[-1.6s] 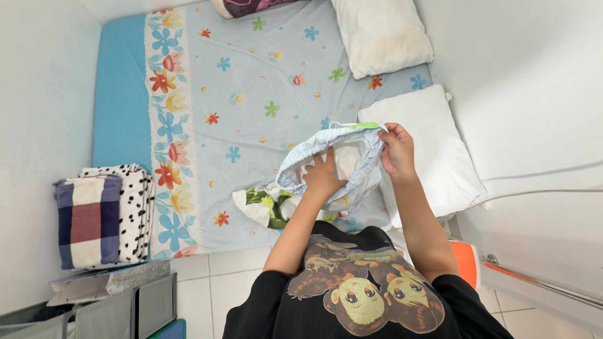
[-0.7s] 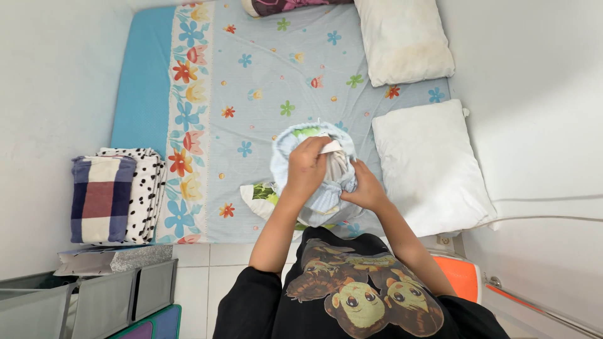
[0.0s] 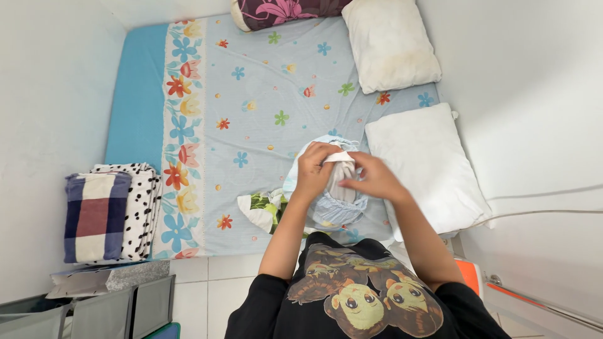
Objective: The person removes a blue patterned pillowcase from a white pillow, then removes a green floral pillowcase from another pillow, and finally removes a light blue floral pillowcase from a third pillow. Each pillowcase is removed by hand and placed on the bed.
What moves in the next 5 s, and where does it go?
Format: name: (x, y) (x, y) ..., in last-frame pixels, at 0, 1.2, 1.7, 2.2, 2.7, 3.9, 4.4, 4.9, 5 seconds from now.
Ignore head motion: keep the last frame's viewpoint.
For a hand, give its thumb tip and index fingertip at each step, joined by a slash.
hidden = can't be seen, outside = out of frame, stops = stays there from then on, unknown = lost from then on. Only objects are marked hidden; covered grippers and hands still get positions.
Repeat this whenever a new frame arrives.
white bolster pillow: (343, 179) (360, 180) (370, 189) (380, 175) (376, 136) (378, 140) (426, 173) (446, 186) (444, 184)
light blue floral pillowcase: (328, 193) (343, 198) (333, 204) (359, 212) (351, 176) (340, 169) (358, 176) (370, 176) (370, 174)
left hand: (333, 157)/(339, 150) (328, 155)/(320, 144) (325, 163)/(326, 164) (368, 184)/(354, 150) (353, 149)/(356, 139) (342, 164)/(320, 152) (368, 174)/(362, 176) (389, 193)/(384, 194) (389, 192)/(384, 193)
right hand: (343, 177)/(342, 156) (397, 179)/(395, 170) (419, 183)/(418, 179) (419, 165)/(416, 160) (350, 195)/(357, 178) (382, 173)/(382, 169) (419, 205)/(421, 197) (433, 201)/(442, 178) (429, 204)/(437, 186)

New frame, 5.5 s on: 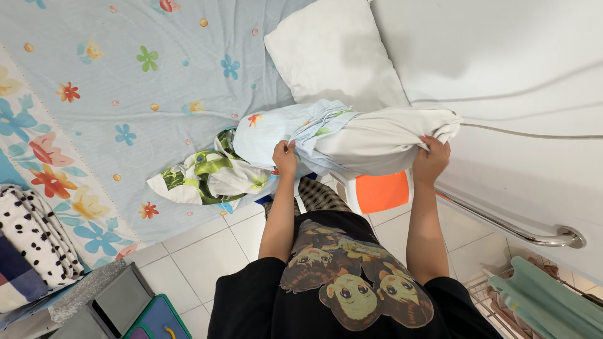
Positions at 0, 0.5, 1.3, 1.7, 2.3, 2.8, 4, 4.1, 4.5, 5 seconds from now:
white bolster pillow: (372, 141) (373, 141) (346, 152) (298, 142) (305, 152) (318, 144) (302, 109) (302, 109) (302, 127) (324, 127)
light blue floral pillowcase: (287, 135) (288, 135) (234, 162) (203, 154) (222, 154) (235, 165) (249, 179) (246, 180) (215, 169) (247, 151)
left hand: (293, 140)/(289, 146) (303, 148)/(301, 155) (265, 161)/(267, 157) (244, 165)/(241, 167) (249, 161)/(242, 160) (259, 163)/(244, 153) (270, 166)/(268, 172) (266, 167)/(265, 173) (225, 173)/(227, 177) (255, 161)/(245, 152)
right hand: (426, 146)/(423, 139) (349, 142)/(369, 114) (320, 156)/(315, 143) (284, 154)/(281, 146) (310, 164)/(303, 159) (326, 161)/(316, 155) (289, 145)/(275, 136) (289, 147)/(280, 137) (313, 128)/(307, 124) (315, 146)/(311, 143)

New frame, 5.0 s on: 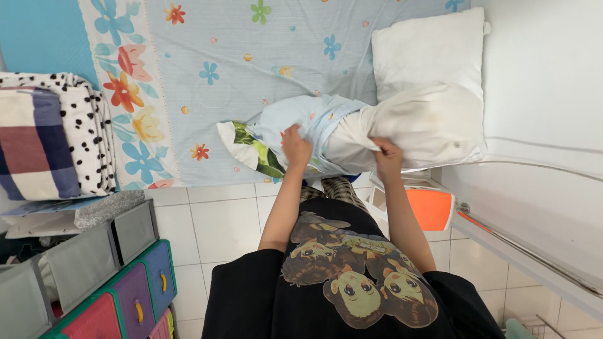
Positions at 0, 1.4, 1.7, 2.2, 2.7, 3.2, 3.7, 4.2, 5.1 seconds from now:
white bolster pillow: (391, 130) (385, 155) (376, 156) (391, 153) (394, 161) (373, 163) (364, 183) (364, 183) (353, 184)
light blue floral pillowcase: (301, 127) (287, 152) (277, 132) (290, 144) (294, 152) (280, 135) (284, 132) (265, 133) (282, 141)
left hand: (305, 140)/(299, 128) (311, 153)/(307, 151) (279, 144)/(278, 146) (313, 141)/(301, 122) (336, 152)/(331, 148) (339, 160)/(337, 158) (325, 150)/(308, 139) (284, 123)/(278, 121) (355, 170)/(346, 166)
right hand: (374, 145)/(372, 141) (361, 154)/(358, 150) (396, 158)/(391, 151) (358, 172)/(351, 167) (375, 186)/(373, 182) (347, 165)/(357, 144) (332, 165)/(330, 160) (380, 179)/(380, 174) (357, 159)/(359, 149)

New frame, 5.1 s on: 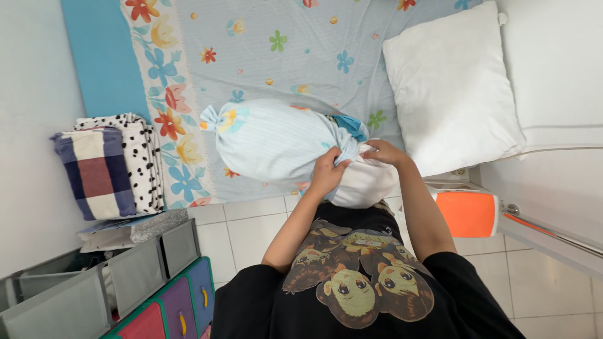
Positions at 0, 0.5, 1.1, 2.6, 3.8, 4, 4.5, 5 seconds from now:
white bolster pillow: (362, 181) (376, 170) (374, 157) (377, 172) (359, 172) (357, 174) (358, 181) (357, 163)
light blue floral pillowcase: (278, 139) (282, 152) (286, 157) (286, 160) (288, 136) (290, 135) (281, 154) (283, 127)
left hand: (350, 162)/(341, 158) (333, 151)/(320, 144) (300, 131)/(297, 131) (327, 153)/(321, 150) (323, 169)/(320, 161) (312, 161)/(302, 144) (311, 143)/(306, 138) (307, 159)/(304, 148)
right hand: (363, 156)/(364, 146) (332, 166)/(332, 164) (400, 157)/(402, 156) (352, 162)/(352, 158) (356, 152)/(355, 150) (356, 154)/(355, 155) (359, 172)/(358, 169) (360, 178)/(361, 169)

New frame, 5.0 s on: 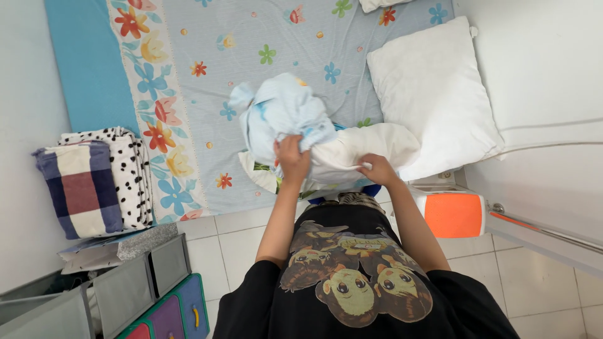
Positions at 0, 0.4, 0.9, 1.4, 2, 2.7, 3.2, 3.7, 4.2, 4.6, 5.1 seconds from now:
white bolster pillow: (353, 155) (357, 163) (364, 163) (346, 164) (349, 168) (352, 172) (387, 117) (320, 136) (311, 157) (281, 155) (330, 50)
light blue floral pillowcase: (281, 118) (295, 119) (286, 135) (274, 153) (279, 166) (284, 173) (263, 170) (291, 128) stops
left hand: (305, 150)/(301, 138) (318, 158)/(315, 147) (324, 141)/(323, 138) (279, 135)/(272, 130) (265, 144)/(261, 142) (265, 153)/(263, 152) (277, 168)/(271, 163) (340, 150)/(323, 115) (319, 161)/(328, 158) (301, 161)/(310, 162) (245, 46)/(248, 36)
right hand: (357, 169)/(358, 162) (336, 156)/(340, 146) (333, 161)/(335, 151) (345, 161)/(346, 152) (354, 170)/(354, 163) (371, 175)/(370, 165) (439, 144)/(445, 133) (349, 155)/(351, 145) (353, 184)/(352, 148) (365, 157)/(360, 148) (408, 18)/(408, 15)

